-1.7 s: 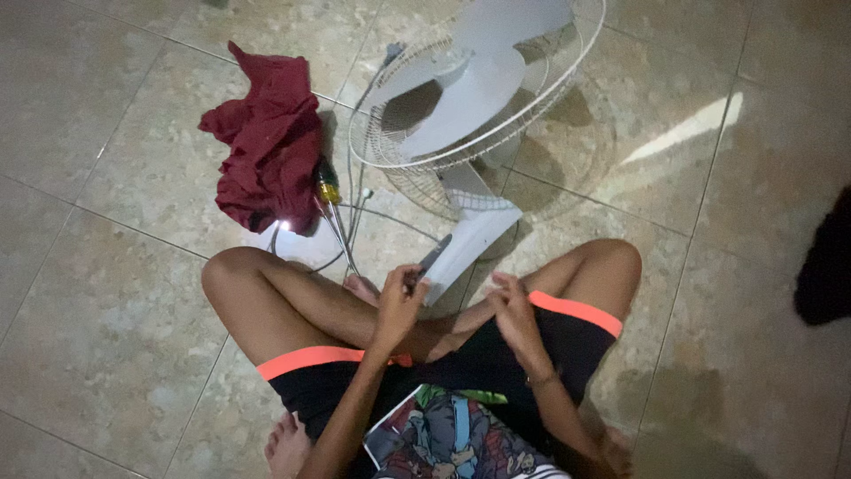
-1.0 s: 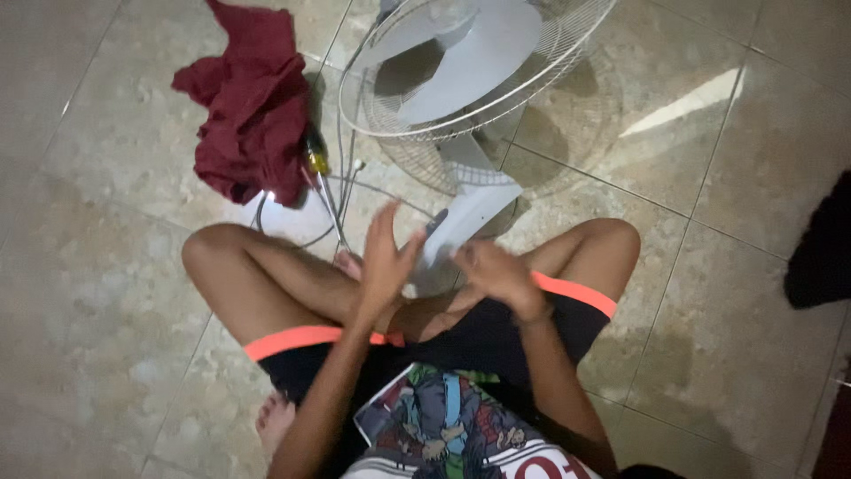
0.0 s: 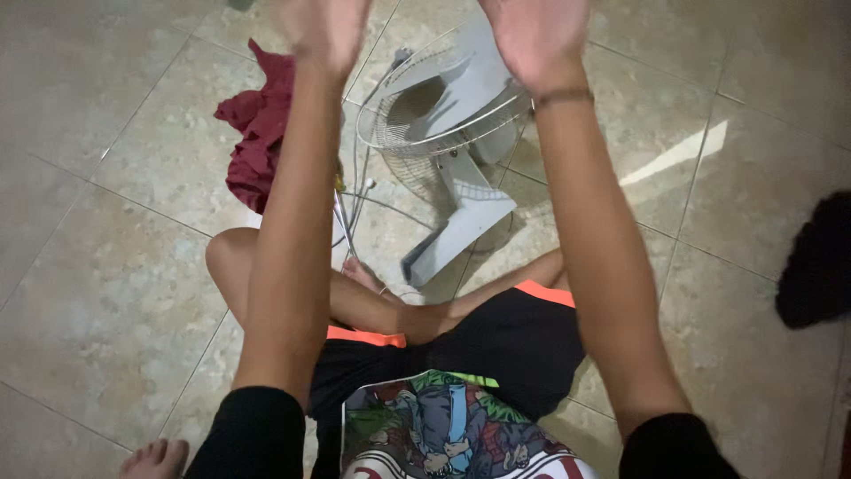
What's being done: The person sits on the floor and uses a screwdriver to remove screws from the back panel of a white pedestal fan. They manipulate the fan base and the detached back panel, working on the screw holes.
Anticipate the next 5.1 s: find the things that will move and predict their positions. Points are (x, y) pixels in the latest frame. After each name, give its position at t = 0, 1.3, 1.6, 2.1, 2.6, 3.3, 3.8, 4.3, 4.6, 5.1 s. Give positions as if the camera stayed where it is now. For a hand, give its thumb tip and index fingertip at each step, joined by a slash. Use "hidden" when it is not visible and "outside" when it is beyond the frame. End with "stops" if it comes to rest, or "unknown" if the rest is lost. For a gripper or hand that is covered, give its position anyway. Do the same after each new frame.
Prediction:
white electric fan: (449, 130) (464, 127) (457, 108) (480, 89) (472, 90) (486, 103) (488, 125) (487, 108) stops
yellow and black screwdriver: (340, 189) (340, 189) (340, 189) (340, 189) (340, 189) (331, 182) (328, 188) (345, 161) (431, 188) (437, 146)
red-handled screwdriver: (337, 209) (337, 209) (337, 209) (337, 209) (333, 205) (328, 201) (340, 222) (384, 204) (422, 189) (417, 148)
left hand: outside (334, 218)/(324, 220) (338, 225)/(319, 221) (361, 242)/(346, 234) (360, 218)/(338, 214) (348, 217)/(333, 217) (336, 213)/(331, 219) (355, 212)/(357, 209) (422, 236)/(424, 229) (428, 181)/(425, 161)
right hand: outside/(511, 1) (437, 247)/(445, 237) (447, 210)/(450, 205) (525, 170)/(521, 167) (511, 182)/(565, 154) (561, 201)/(591, 155) (570, 201)/(598, 150) (537, 219)/(555, 198) (484, 225)/(489, 198) (417, 157)/(424, 155)

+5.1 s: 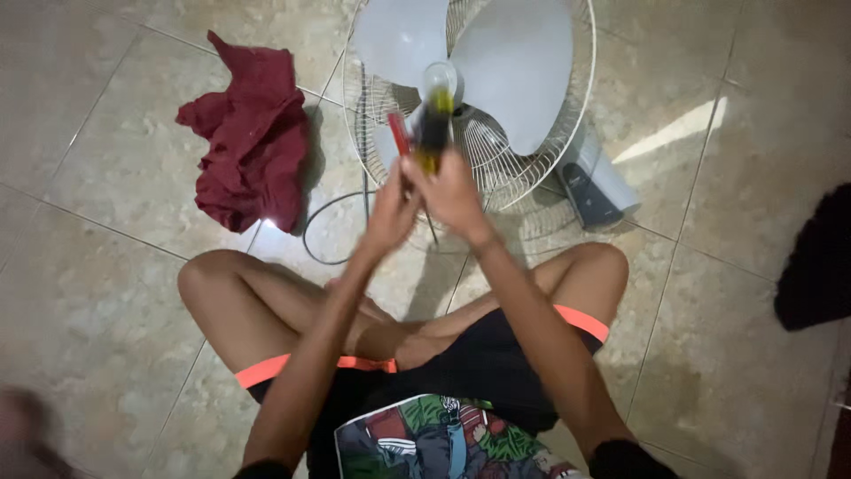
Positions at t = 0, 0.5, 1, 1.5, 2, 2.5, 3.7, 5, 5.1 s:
yellow and black screwdriver: (429, 157) (345, 155) (342, 182) (346, 186) (346, 186) (346, 186) (352, 188) (649, 213) (688, 174)
red-handled screwdriver: (406, 157) (325, 159) (334, 186) (328, 204) stops
left hand: (420, 184)/(415, 161) (341, 165)/(339, 156) (339, 191)/(336, 199) (234, 8)/outside (488, 185)/(481, 207) (345, 165)/(344, 161) (360, 199)/(336, 187) (479, 215)/(474, 193) (503, 211)/(505, 189)
right hand: (406, 160)/(414, 156) (352, 159)/(358, 149) (355, 200)/(347, 183) (455, 26)/outside (367, 295)/(390, 300) (471, 177)/(477, 126) (429, 234)/(434, 194) (625, 214)/(605, 210) (659, 160)/(647, 165)

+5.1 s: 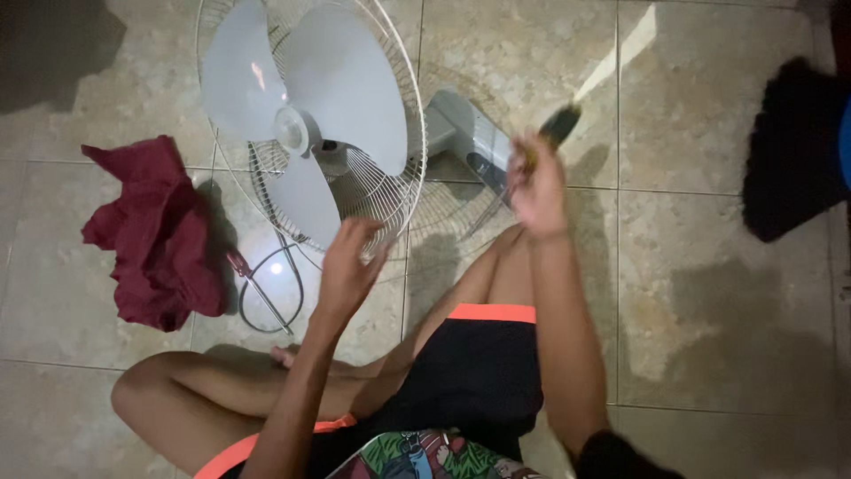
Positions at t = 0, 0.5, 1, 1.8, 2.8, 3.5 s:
white electric fan: (354, 141) (354, 141) (330, 134) (328, 154) (324, 129) (308, 134)
yellow and black screwdriver: (535, 153) (550, 50) (488, 173) (423, 226) (409, 174) (381, 245)
left hand: (389, 246)/(381, 224) (420, 191)/(410, 175) (328, 182)/(323, 159) (387, 272)/(348, 254) (373, 276)/(348, 241) (344, 282)/(288, 240)
right hand: (532, 133)/(525, 140) (551, 30)/(540, 46) (482, 152)/(485, 160) (427, 204)/(428, 206) (406, 141)/(409, 146) (409, 186)/(391, 180)

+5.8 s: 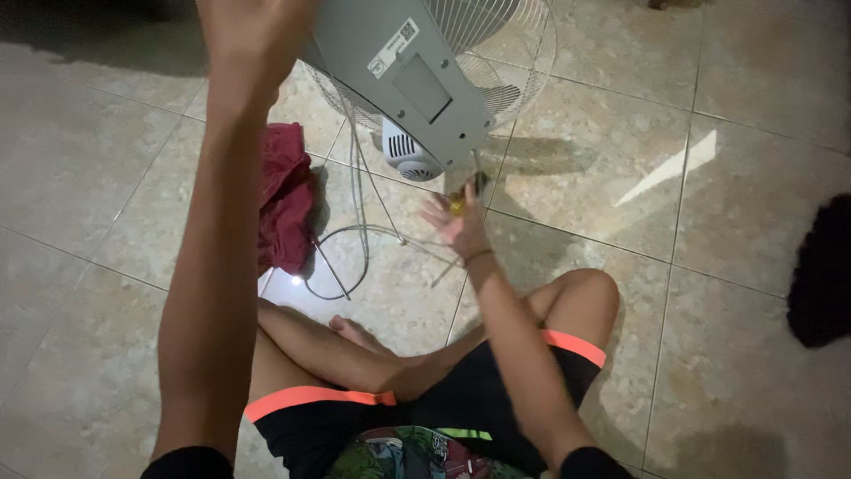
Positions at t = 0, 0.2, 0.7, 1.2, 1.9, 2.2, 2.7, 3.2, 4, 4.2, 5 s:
white electric fan: hidden (410, 82) (419, 107) (508, 115) (444, 164) (426, 156) (426, 173) (441, 181) (447, 186) (473, 184) (484, 177)
yellow and black screwdriver: (460, 202) (431, 194) (498, 184) (625, 158) (537, 115) (536, 121) (534, 224) (537, 214) (540, 182) (594, 173) (568, 136)
right hand: (472, 180)/(451, 188) (461, 177)/(427, 166) (472, 182)/(485, 152) (624, 105)/(585, 118) (512, 102)/(521, 118) (523, 104)/(521, 119) (518, 214)/(527, 220) (509, 216)/(527, 214) (535, 181)/(540, 181) (576, 184)/(616, 159) (560, 150)/(617, 110)

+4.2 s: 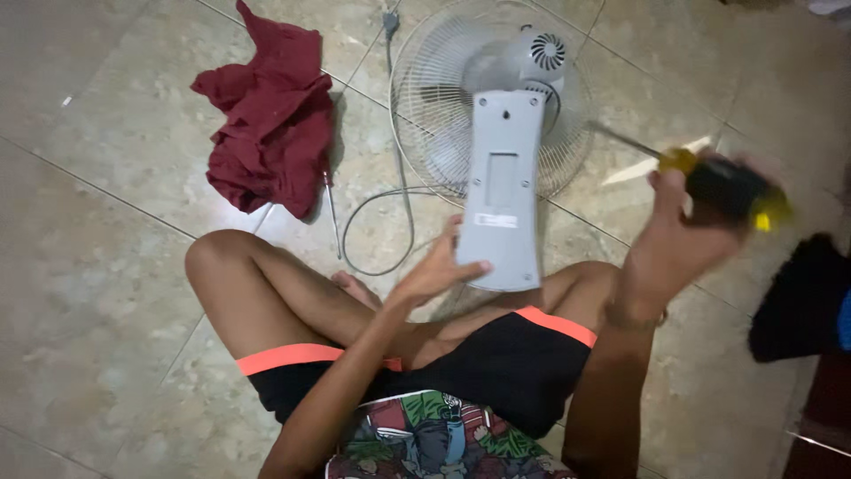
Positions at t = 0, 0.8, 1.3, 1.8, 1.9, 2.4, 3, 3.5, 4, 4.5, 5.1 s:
white electric fan: (497, 133) (509, 128) (521, 126) (517, 122) (510, 121) (507, 121) (517, 121) (515, 125) (506, 135) (510, 125) (514, 81)
yellow and black screwdriver: (691, 170) (706, 126) (710, 106) (450, 188) (393, 193) (358, 157) (367, 173) stops
red-handled screwdriver: (330, 202) (330, 202) (330, 202) (330, 202) (330, 202) (330, 202) (340, 191) (383, 140) (757, 324) (765, 341) (708, 227)
left hand: (487, 269)/(465, 218) (540, 203)/(531, 187) (562, 198)/(541, 181) (551, 195)/(529, 175) (539, 193)/(514, 173) (490, 209)/(522, 214) (496, 227)/(519, 228) (491, 221)/(527, 227) (502, 201)/(558, 208) (527, 199)/(579, 205) (501, 112)/(548, 128)
right hand: (668, 178)/(729, 163) (697, 142)/(795, 114) (700, 117)/(792, 89) (458, 199)/(481, 158) (390, 205)/(402, 166) (365, 201)/(347, 186) (333, 151)/(339, 130) (402, 139)/(399, 137) (792, 342)/(826, 338) (774, 356)/(799, 362) (661, 218)/(713, 187)

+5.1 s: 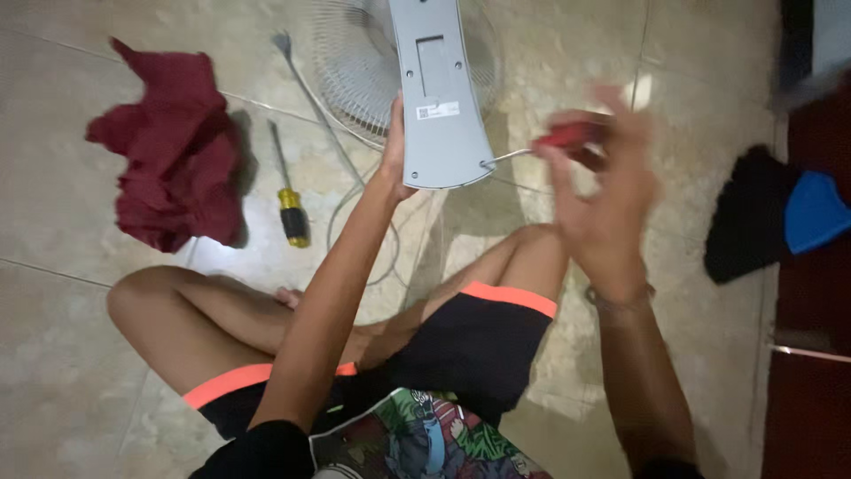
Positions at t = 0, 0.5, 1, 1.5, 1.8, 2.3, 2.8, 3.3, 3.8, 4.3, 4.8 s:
white electric fan: (423, 64) (400, 40) (411, 49) (402, 49) (403, 45) (406, 47) (402, 53) stops
red-handled screwdriver: (548, 144) (470, 149) (486, 174) (526, 128) (536, 134) (502, 158) (491, 177) (473, 162) (473, 160) (469, 139) (478, 142)
left hand: (400, 93)/(455, 99) (375, 77)/(428, 89) (390, 69)/(438, 89) (375, 69)/(421, 85) (377, 73)/(420, 89) (385, 72)/(429, 91) (384, 76)/(430, 95) (383, 78)/(429, 100) (392, 69)/(436, 89) (396, 74)/(432, 96) (380, 73)/(427, 90)
right hand: (553, 156)/(588, 111) (454, 136)/(476, 105) (459, 152)/(478, 128) (509, 108)/(526, 78) (526, 122)/(549, 91) (497, 149)/(508, 126) (488, 156)/(489, 147) (490, 133)/(476, 145) (496, 109)/(466, 121) (439, 93)/(470, 104) (442, 139)/(481, 120)

